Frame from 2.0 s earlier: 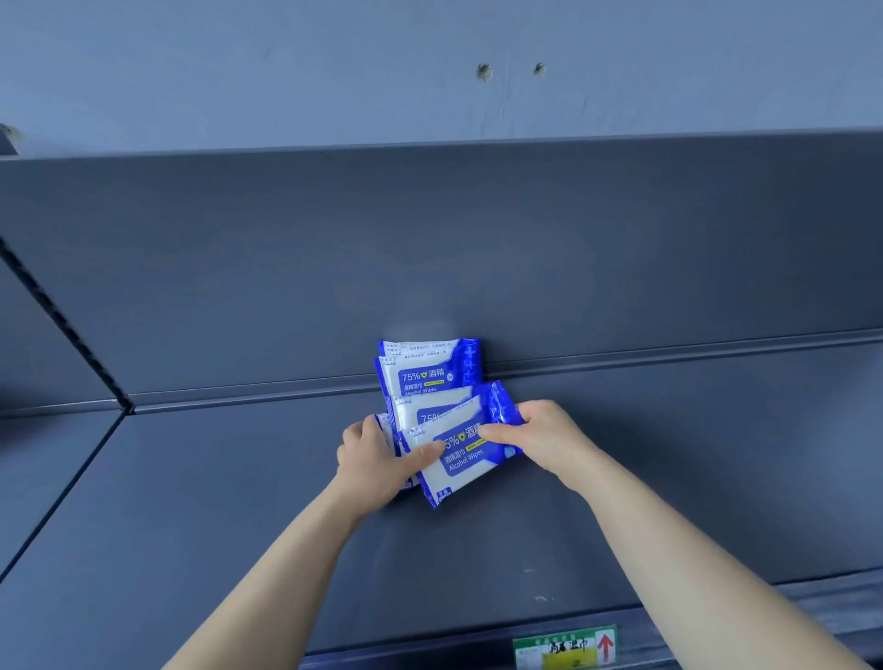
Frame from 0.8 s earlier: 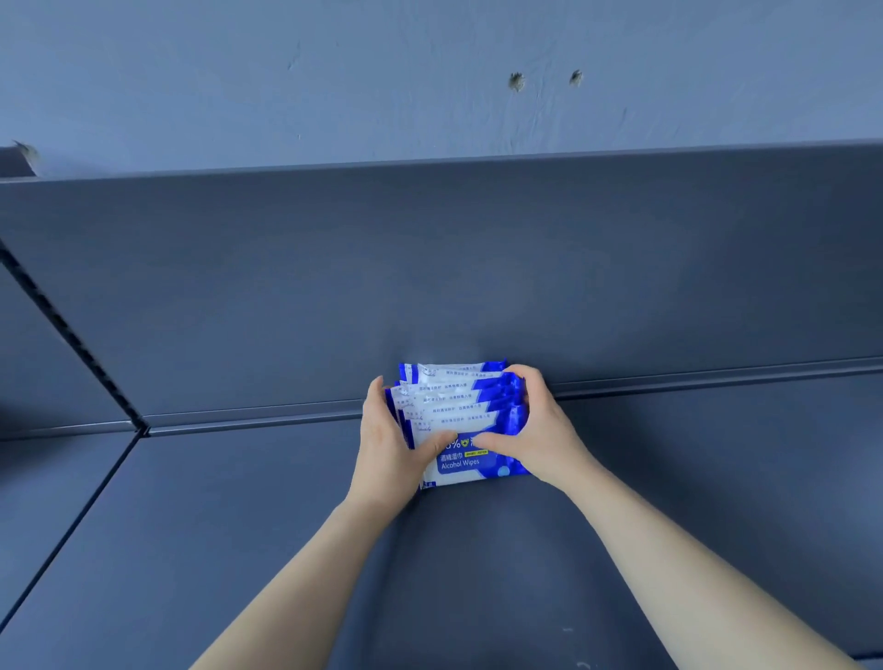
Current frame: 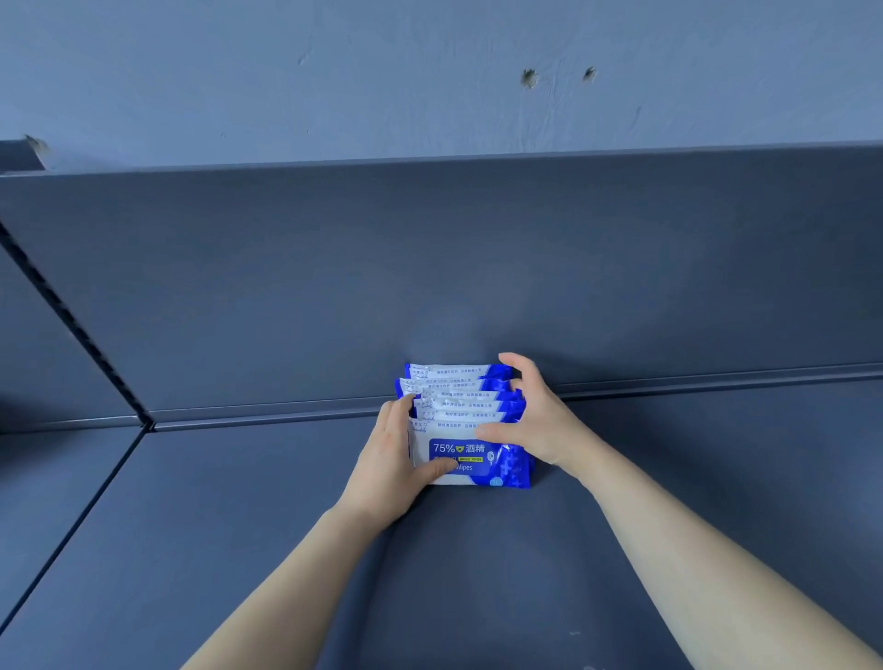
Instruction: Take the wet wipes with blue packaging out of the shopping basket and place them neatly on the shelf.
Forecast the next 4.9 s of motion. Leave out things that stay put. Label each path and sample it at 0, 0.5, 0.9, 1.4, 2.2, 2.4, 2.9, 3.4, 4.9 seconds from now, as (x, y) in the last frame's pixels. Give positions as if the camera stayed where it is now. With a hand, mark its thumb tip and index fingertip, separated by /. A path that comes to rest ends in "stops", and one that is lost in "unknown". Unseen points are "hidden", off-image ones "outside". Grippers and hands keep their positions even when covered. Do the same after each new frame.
stack of blue wet wipe packs: (465, 428) (469, 421) (472, 429) (466, 428) (462, 407) stops
left hand: (455, 461)/(423, 398) (459, 448)/(442, 396) (461, 454)/(442, 396) (447, 458)/(427, 412) outside unknown
right hand: (478, 433)/(499, 358) (480, 448)/(499, 378) (506, 450)/(507, 394) (502, 468)/(512, 410) outside unknown

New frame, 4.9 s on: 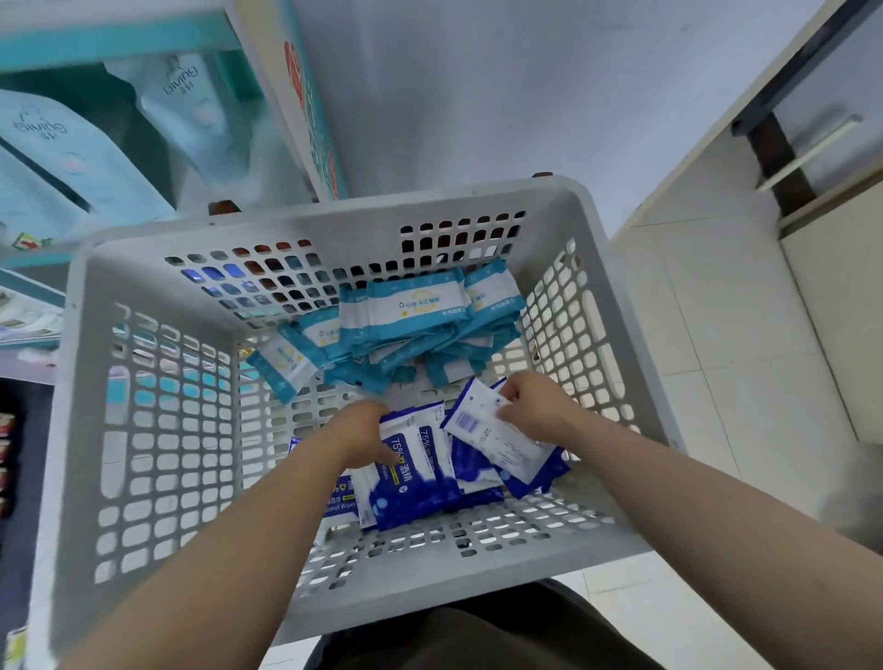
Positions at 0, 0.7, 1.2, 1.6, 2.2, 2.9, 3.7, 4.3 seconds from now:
bunch of blue wet wipe packs: (395, 477) (138, 461) hidden hidden hidden hidden hidden hidden
bunch of blue wet wipe packs: (502, 434) (260, 374) hidden hidden hidden hidden hidden hidden
left hand: (398, 461)/(393, 430) (108, 460)/(85, 431) unknown
right hand: (502, 406)/(503, 406) (238, 325)/(245, 327) unknown

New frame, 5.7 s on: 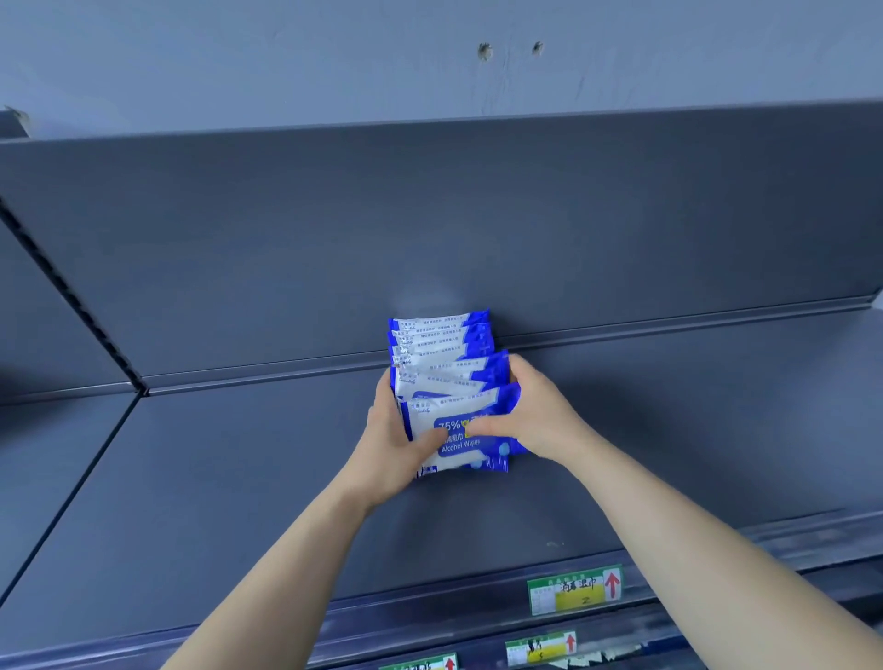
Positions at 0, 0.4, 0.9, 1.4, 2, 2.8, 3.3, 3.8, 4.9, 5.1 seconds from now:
bunch of blue wet wipe packs: (450, 381) (455, 368) (448, 386) (450, 392) (453, 365) (448, 363) (448, 363) (453, 366) hidden hidden
bunch of blue wet wipe packs: (461, 430) (474, 426) (476, 447) (473, 449) (464, 419) (461, 415) (458, 414) (469, 431) hidden hidden
left hand: (443, 433)/(418, 370) (459, 430)/(425, 375) (459, 460)/(398, 332) (457, 452)/(423, 380) (451, 455)/(421, 351) (443, 444)/(417, 337) (444, 443)/(435, 374) (442, 425)/(423, 377) unknown
right hand: (464, 429)/(479, 377) (476, 438)/(493, 353) (468, 443)/(479, 323) (468, 445)/(469, 364) (466, 436)/(505, 321) (464, 431)/(461, 323) (463, 433)/(476, 350) (473, 423)/(490, 356) unknown

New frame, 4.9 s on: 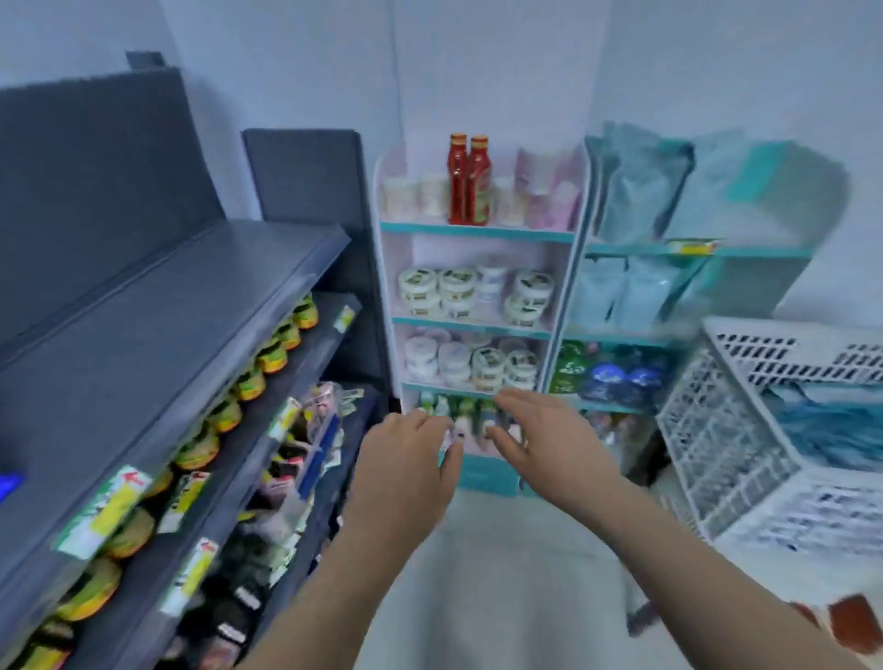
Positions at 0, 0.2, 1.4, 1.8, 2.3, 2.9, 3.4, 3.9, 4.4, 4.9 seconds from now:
bunch of blue wet wipe packs: hidden hidden (832, 508) (818, 485) (811, 501) (832, 483) (810, 399) (669, 365) (312, 490) outside
bunch of blue wet wipe packs: hidden hidden outside (858, 511) outside outside (876, 401) (753, 319) (394, 395) (85, 388)
left hand: (457, 445)/(447, 445) (680, 446)/(658, 451) (833, 500)/(802, 482) (820, 478)/(794, 468) (812, 494)/(791, 486) (832, 482)/(816, 467) (802, 405)/(791, 387) (684, 383)/(647, 368) (325, 525)/(283, 511) outside
right hand: (489, 428)/(496, 414) (713, 449)/(707, 432) outside (864, 491)/(837, 475) outside outside (875, 399)/(857, 380) (735, 317)/(740, 283) (401, 379)/(381, 356) (89, 369)/(66, 369)

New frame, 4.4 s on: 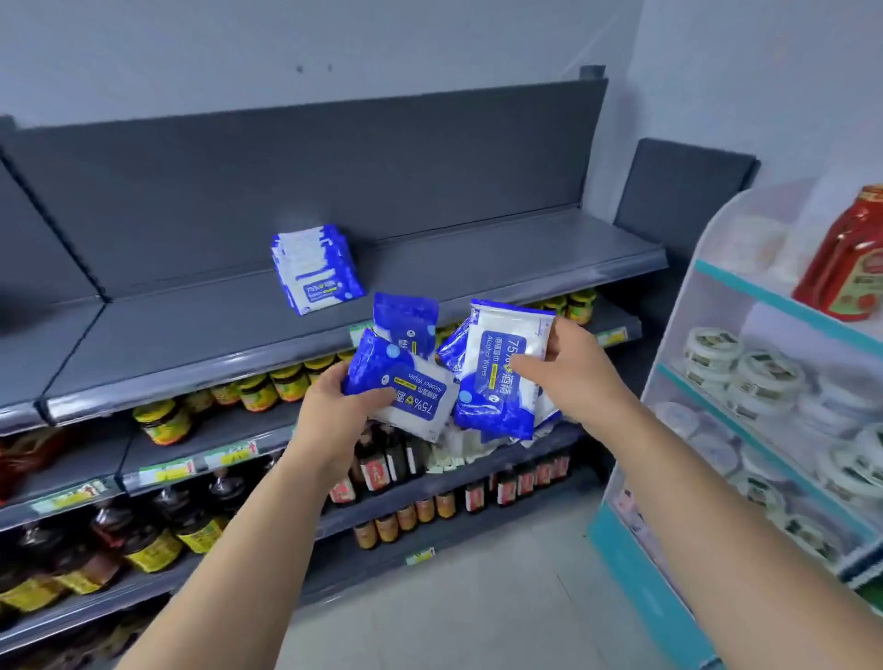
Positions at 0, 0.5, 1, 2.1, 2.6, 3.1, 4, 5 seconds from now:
bunch of blue wet wipe packs: (404, 373) (332, 296) (298, 284) (311, 282) (293, 287) (291, 280) (282, 290) (289, 278)
bunch of blue wet wipe packs: (501, 369) (395, 262) (373, 266) (381, 234) (367, 283) (344, 283) (336, 276) (349, 273)
left hand: (394, 396)/(384, 368) (320, 297)/(311, 284) (284, 272)/(279, 271) (286, 285)/(300, 266) (302, 285)/(279, 277) (297, 281)/(282, 274) (299, 299)/(279, 292) (292, 287)/(297, 276)
right hand: (513, 361)/(515, 336) (400, 253)/(393, 248) (370, 255)/(362, 253) (373, 225)/(365, 221) (362, 272)/(357, 270) (337, 267)/(341, 264) (330, 268)/(322, 259) (344, 268)/(341, 254)

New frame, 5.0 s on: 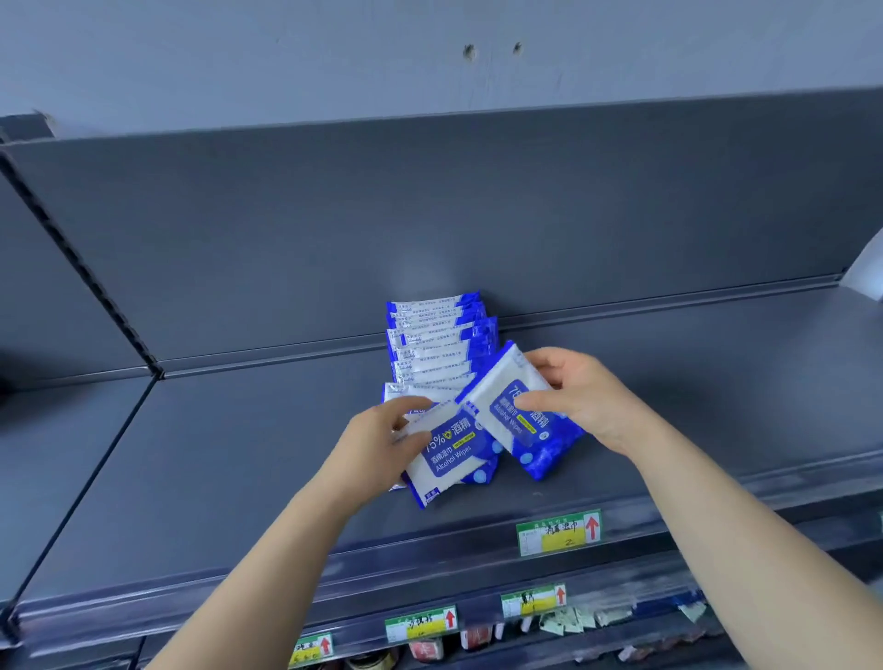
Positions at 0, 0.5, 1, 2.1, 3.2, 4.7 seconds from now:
bunch of blue wet wipe packs: (421, 412) (421, 406) (456, 391) (452, 396) hidden hidden
bunch of blue wet wipe packs: (520, 410) (476, 447) (469, 434) (462, 441) hidden hidden
left hand: (425, 430)/(435, 410) (441, 465)/(399, 405) (435, 470)/(414, 409) (442, 453)/(411, 395) outside unknown
right hand: (516, 406)/(510, 375) (452, 444)/(454, 397) (482, 433)/(506, 351) (471, 440)/(498, 352) outside unknown

